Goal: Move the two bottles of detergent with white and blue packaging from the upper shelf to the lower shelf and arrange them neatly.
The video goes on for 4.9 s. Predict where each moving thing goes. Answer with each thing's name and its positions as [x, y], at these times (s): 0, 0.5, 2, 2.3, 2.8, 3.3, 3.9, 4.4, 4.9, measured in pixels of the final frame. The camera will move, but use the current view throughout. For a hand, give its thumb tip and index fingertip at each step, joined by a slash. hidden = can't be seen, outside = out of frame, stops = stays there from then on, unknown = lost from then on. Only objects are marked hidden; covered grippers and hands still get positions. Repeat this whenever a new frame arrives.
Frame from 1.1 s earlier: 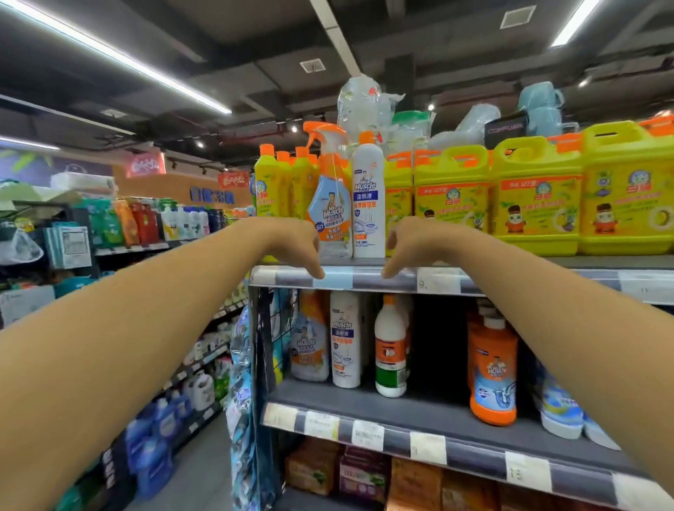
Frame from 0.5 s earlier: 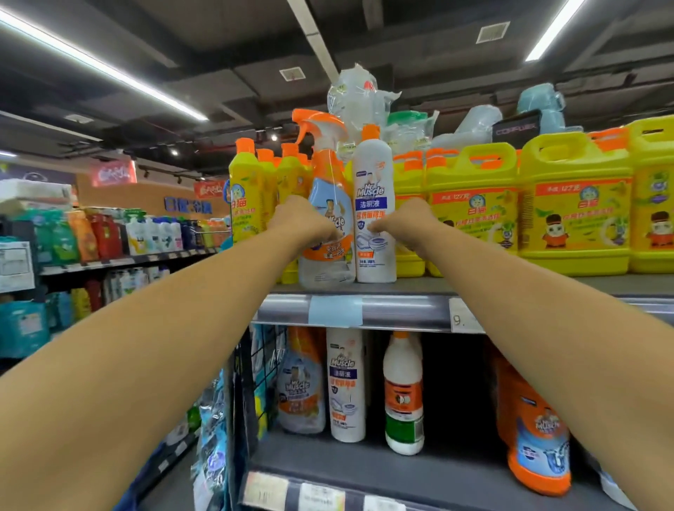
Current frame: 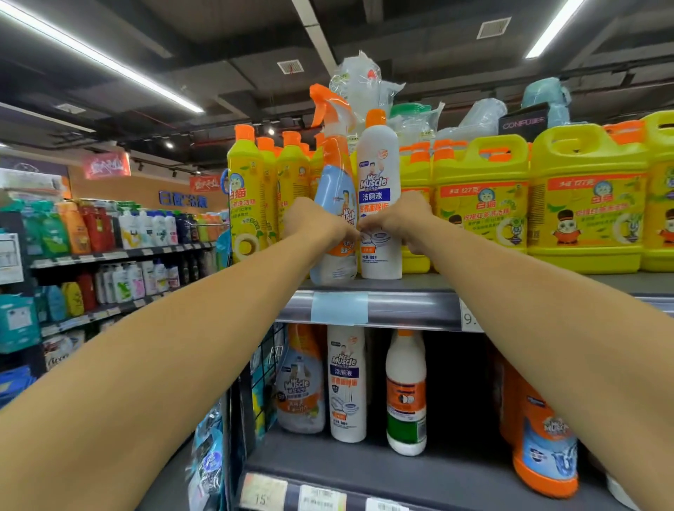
blue and orange spray bottle: [336, 205] [347, 138] outside outside outside [233, 503] [263, 445] [277, 407] [284, 400]
white bottle with blue label and orange cap: [379, 200] [420, 143] outside [354, 453] [337, 394] [340, 386] stops
left hand: [368, 222]/[326, 217] [388, 177]/[345, 165] outside outside outside/[267, 496] outside/[257, 486] [287, 457]/[277, 434] [292, 411]/[282, 395] [295, 402]/[289, 389]
right hand: [350, 226]/[373, 211] [382, 179]/[399, 163] outside [336, 471]/[343, 442] [323, 414]/[337, 387] [326, 414]/[345, 379] [332, 413]/[354, 384] [354, 456]/[372, 433] [362, 510]/[375, 471]

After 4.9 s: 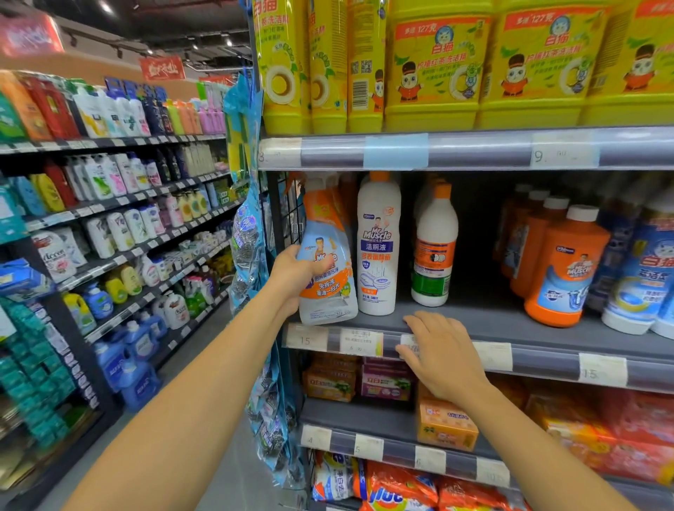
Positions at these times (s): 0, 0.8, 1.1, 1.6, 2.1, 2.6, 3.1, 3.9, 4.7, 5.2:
left hand: [333, 261]/[323, 252] [332, 260]/[326, 249] [333, 263]/[323, 243] [327, 270]/[327, 246] [331, 293]/[293, 259] [350, 285]/[300, 243] [377, 318]/[369, 282] [381, 323]/[376, 288] [302, 33]/outside [307, 72]/[261, 58]
right hand: [398, 342]/[405, 316] [399, 341]/[406, 315] [397, 341]/[405, 313] [396, 341]/[404, 315] [393, 318]/[405, 296] [378, 296]/[387, 284] [417, 284]/[449, 269] [421, 297]/[429, 291] [362, 56]/[388, 51] [328, 70]/[362, 70]

